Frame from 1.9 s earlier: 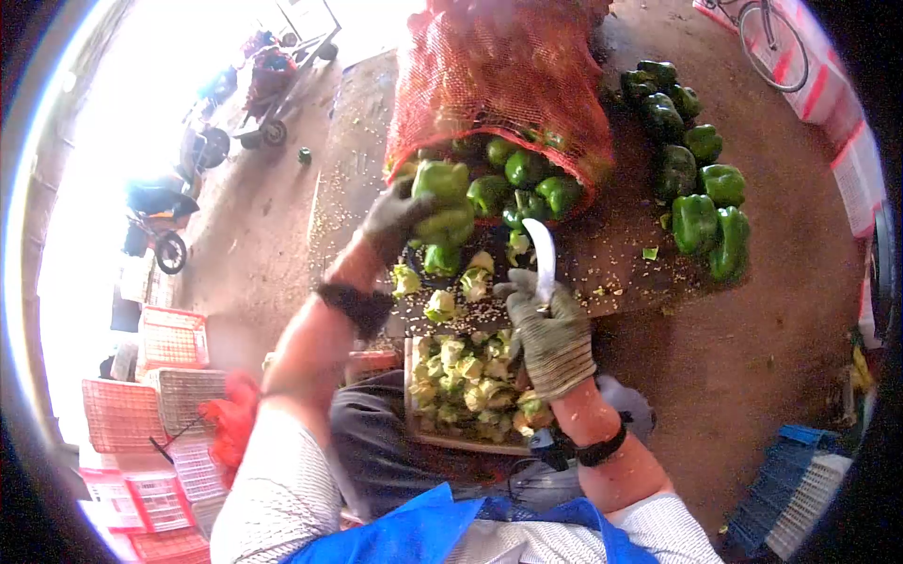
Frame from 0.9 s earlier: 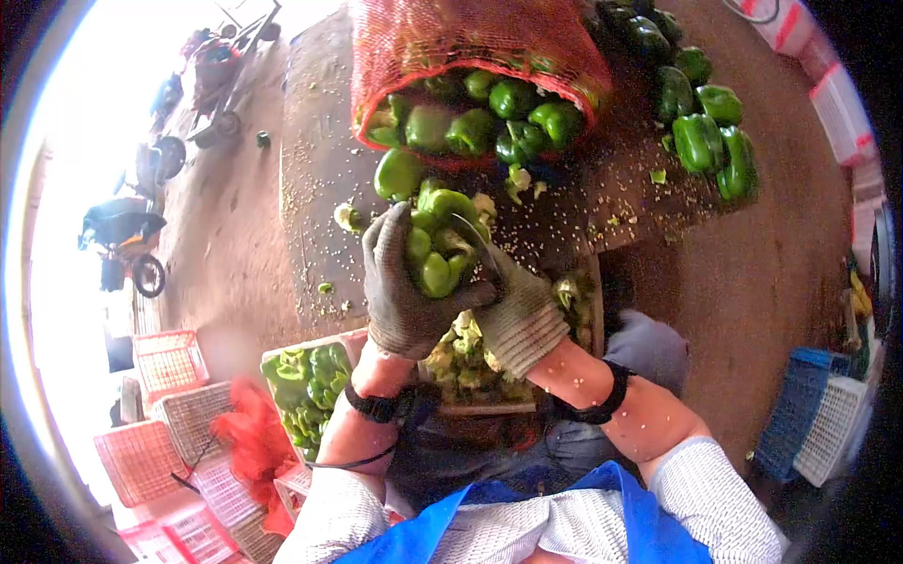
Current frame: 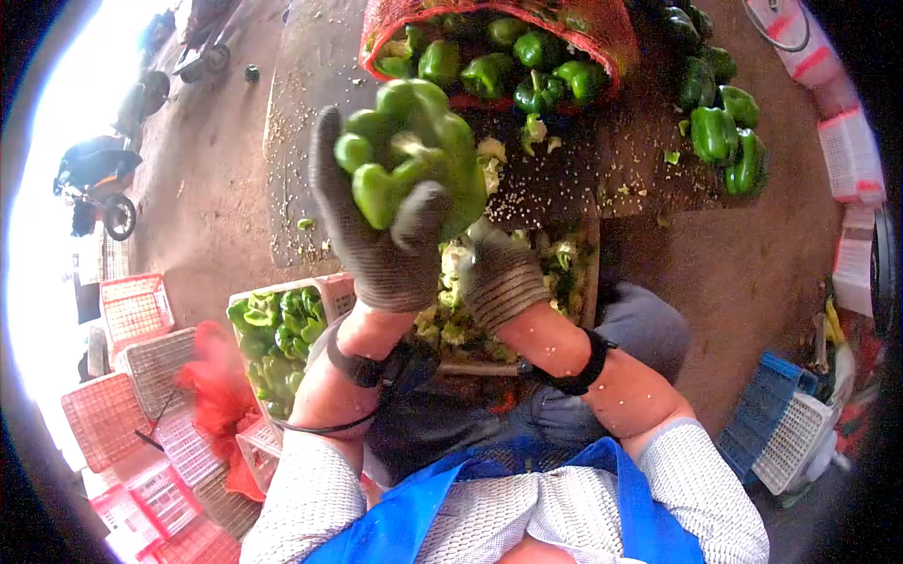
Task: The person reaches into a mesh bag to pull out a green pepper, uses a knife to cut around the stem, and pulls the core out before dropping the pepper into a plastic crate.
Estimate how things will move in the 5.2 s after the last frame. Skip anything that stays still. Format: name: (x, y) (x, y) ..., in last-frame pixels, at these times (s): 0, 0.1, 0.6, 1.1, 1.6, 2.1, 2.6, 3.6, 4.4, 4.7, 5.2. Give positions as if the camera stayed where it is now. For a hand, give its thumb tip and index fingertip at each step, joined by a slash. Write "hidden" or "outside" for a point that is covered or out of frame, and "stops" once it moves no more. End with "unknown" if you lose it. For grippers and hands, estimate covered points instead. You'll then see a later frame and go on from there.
curved knife: (453, 232) (450, 235) (529, 192) (556, 234) (555, 208) (554, 186) (444, 289) (270, 371) (478, 307) (569, 248) (593, 239)
large lobed green pepper: (409, 158) (355, 131) (456, 200) (483, 252) (543, 280) (510, 259) (411, 320) (288, 413) hidden hidden hidden
left hand: (421, 174)/(325, 122) (276, 144)/(310, 106) (462, 196)/(443, 142) (477, 308)/(487, 208) (413, 249)/(439, 186) (376, 155)/(335, 128) (434, 388)/(364, 290) (277, 398)/(258, 388) (215, 353)/(200, 332) (423, 187)/(379, 148) (509, 290)/(512, 231)
right hand: (469, 254)/(463, 224) (465, 261)/(453, 227) (473, 235)/(496, 150) (502, 317)/(495, 223) (527, 311)/(521, 253) (499, 286)/(502, 258) (420, 339)/(418, 321) (280, 390)/(290, 351) (432, 350)/(432, 319) (516, 281)/(513, 257) (533, 296)/(547, 237)

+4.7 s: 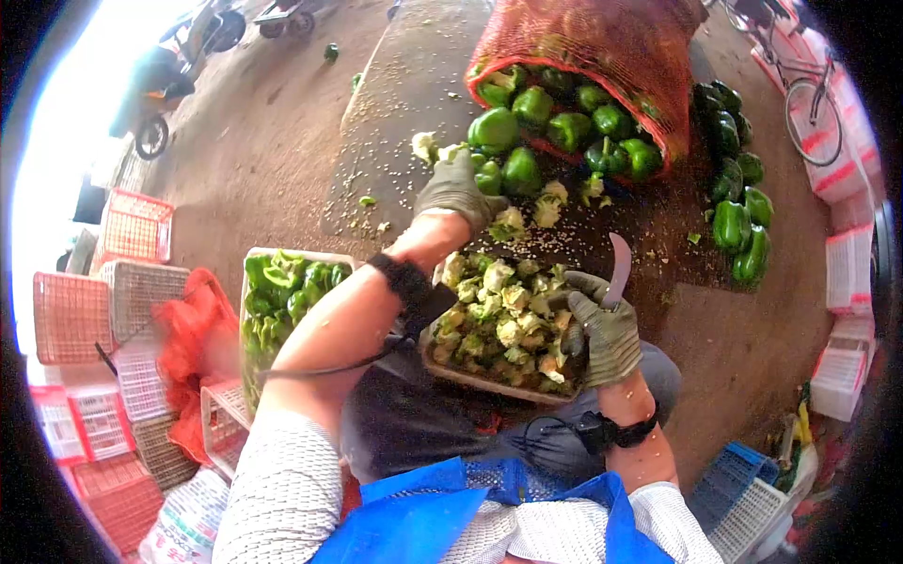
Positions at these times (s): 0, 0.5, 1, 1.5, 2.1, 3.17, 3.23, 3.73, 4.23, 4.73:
curved knife: (618, 278) (636, 276) (621, 263) (600, 257) (577, 244) (635, 256) (632, 255) (581, 305) (457, 376) (422, 364)
left hand: (501, 202)/(472, 157) (576, 294)/(582, 251) (575, 216)/(570, 221) (537, 188)/(533, 200) (561, 235)/(565, 245) (508, 193)/(498, 178) (508, 190)/(494, 170) (526, 327)/(529, 294) (245, 419)/(241, 416) (253, 386)/(233, 390)
right hand: (573, 294)/(569, 277) (587, 307)/(602, 266) (570, 275)/(604, 227) (565, 266)/(584, 223) (554, 263)/(574, 232) (591, 271)/(595, 261) (586, 275)/(590, 263) (514, 332)/(534, 298) (420, 404)/(428, 367) (402, 398)/(411, 359)

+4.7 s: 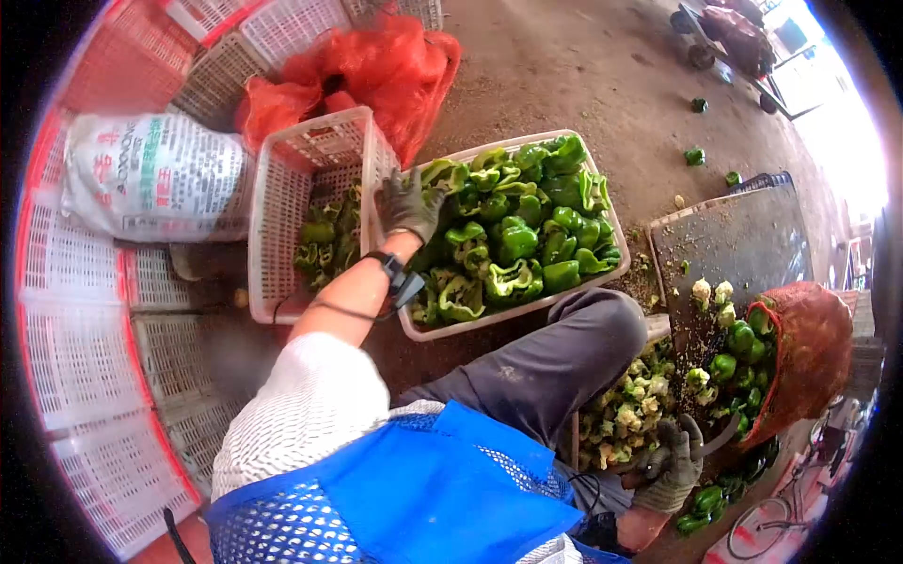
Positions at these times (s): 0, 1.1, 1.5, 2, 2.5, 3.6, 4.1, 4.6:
curved knife: (718, 440) (705, 454) (706, 464) (705, 473) (702, 466) (707, 412) (719, 441) (710, 462)
round green pepper: (741, 337) (741, 337) (745, 339) (736, 372) (709, 424) (750, 347) (697, 408) (678, 430)
left hand: (441, 192)/(414, 163) (507, 162)/(495, 137) (758, 364)/(766, 347) (745, 416)/(767, 380) (711, 469)/(745, 431) (780, 333)/(778, 362) (728, 426)/(724, 409) (691, 452)/(710, 430)
right hand: (672, 432)/(684, 416) (692, 443)/(688, 433) (703, 451)/(703, 442) (703, 468)/(715, 455) (699, 455)/(701, 449) (689, 411)/(709, 400) (705, 424)/(732, 419) (697, 458)/(723, 442)

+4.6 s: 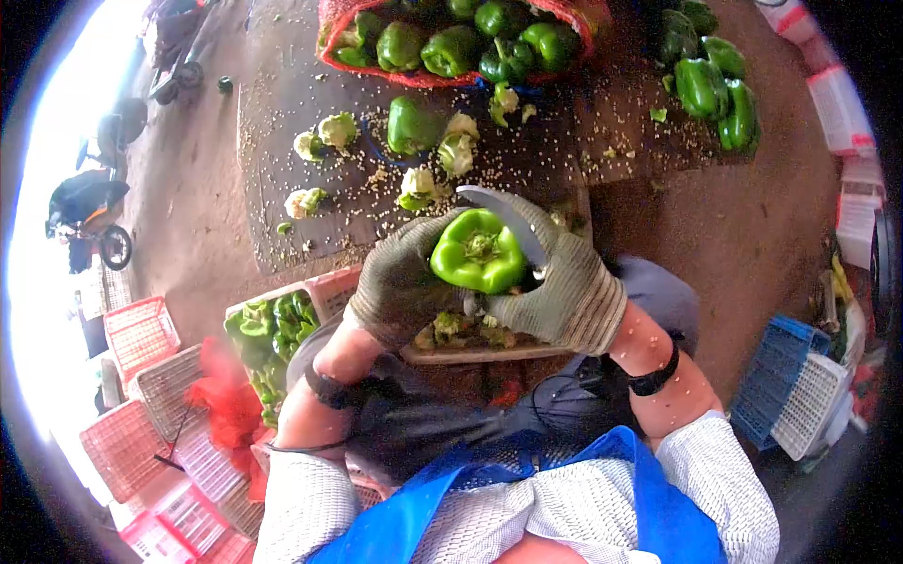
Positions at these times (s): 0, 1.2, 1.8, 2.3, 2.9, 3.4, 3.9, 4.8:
curved knife: (523, 234) (479, 233) (505, 234) (437, 389) hidden hidden hidden hidden
round green pepper: (480, 251) (446, 276) (431, 301) (423, 399) (380, 443) (307, 405) (329, 383) (353, 397)
left hand: (484, 288)/(464, 213) (443, 222)/(460, 223) (418, 242)/(449, 252) (375, 366)/(383, 310) (276, 453)/(270, 453) (290, 434)/(277, 440) (271, 432)/(254, 441) (258, 418)/(243, 417)
right hand: (483, 297)/(479, 196) (461, 277)/(438, 207) (472, 334)/(453, 244) (436, 453)/(434, 347) (358, 467)/(364, 374) (320, 443)/(330, 383) (328, 437)/(340, 359) (369, 449)/(378, 381)

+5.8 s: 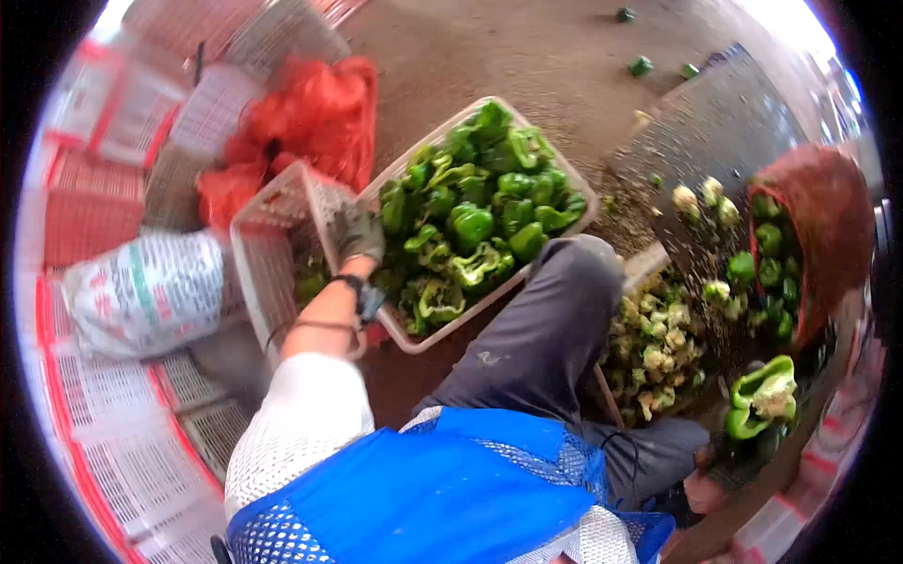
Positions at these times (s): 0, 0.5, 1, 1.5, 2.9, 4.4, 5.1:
curved knife: hidden (780, 420) (772, 384) (771, 377) (757, 354) (764, 302) (783, 393)
round green pepper: (762, 398) (762, 398) (765, 369) (748, 378) hidden hidden hidden
left hand: (376, 216)/(359, 203) (750, 348)/(732, 354) (768, 388)/(753, 373) (745, 374)/(735, 380) (743, 371)/(761, 361) (368, 234)/(356, 206) (648, 398)/(642, 385)
right hand: (707, 414)/(726, 384) (750, 406)/(789, 380) (755, 389)/(779, 354) (747, 396)/(772, 351) (739, 362)/(734, 339) (719, 308)/(710, 289) (770, 393)/(766, 375)

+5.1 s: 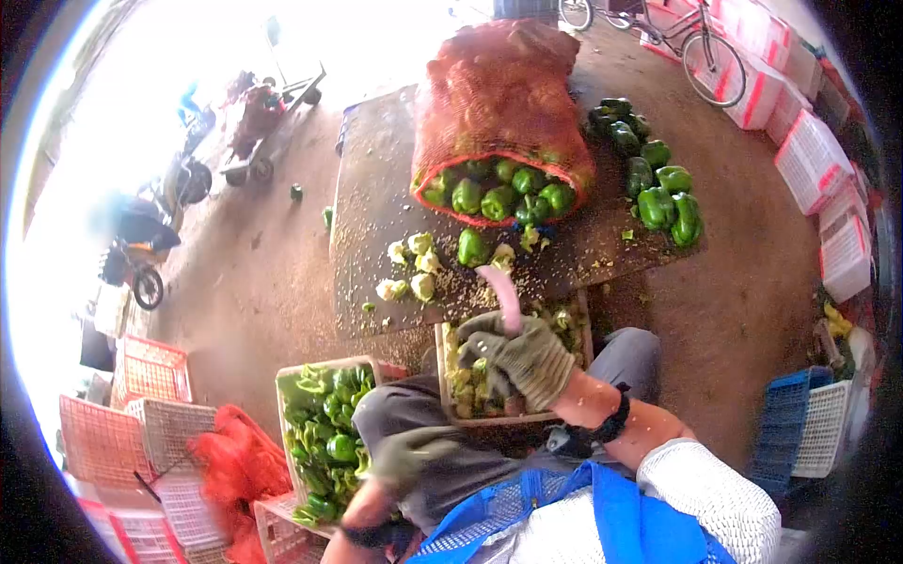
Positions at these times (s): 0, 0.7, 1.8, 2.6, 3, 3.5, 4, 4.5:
curved knife: (508, 305) (574, 233) (559, 230) (540, 259) (515, 270) (504, 295) (477, 292) (528, 257)
blocky light green pepper: hidden hidden hidden (502, 266) (496, 271) (496, 253) (472, 230) (500, 269)
left hand: (439, 444)/(441, 436) (487, 177)/(489, 167) (496, 191)/(504, 179) (517, 279)/(485, 242) (511, 302)/(485, 234) (517, 269)/(477, 227) (464, 217)/(457, 215) (489, 247)/(491, 257)
right hand: (479, 338)/(469, 332) (557, 243)/(549, 243) (549, 241)/(541, 240) (527, 276)/(525, 272) (499, 287)/(499, 257) (496, 304)/(488, 300) (478, 308)/(472, 297) (496, 286)/(509, 238)

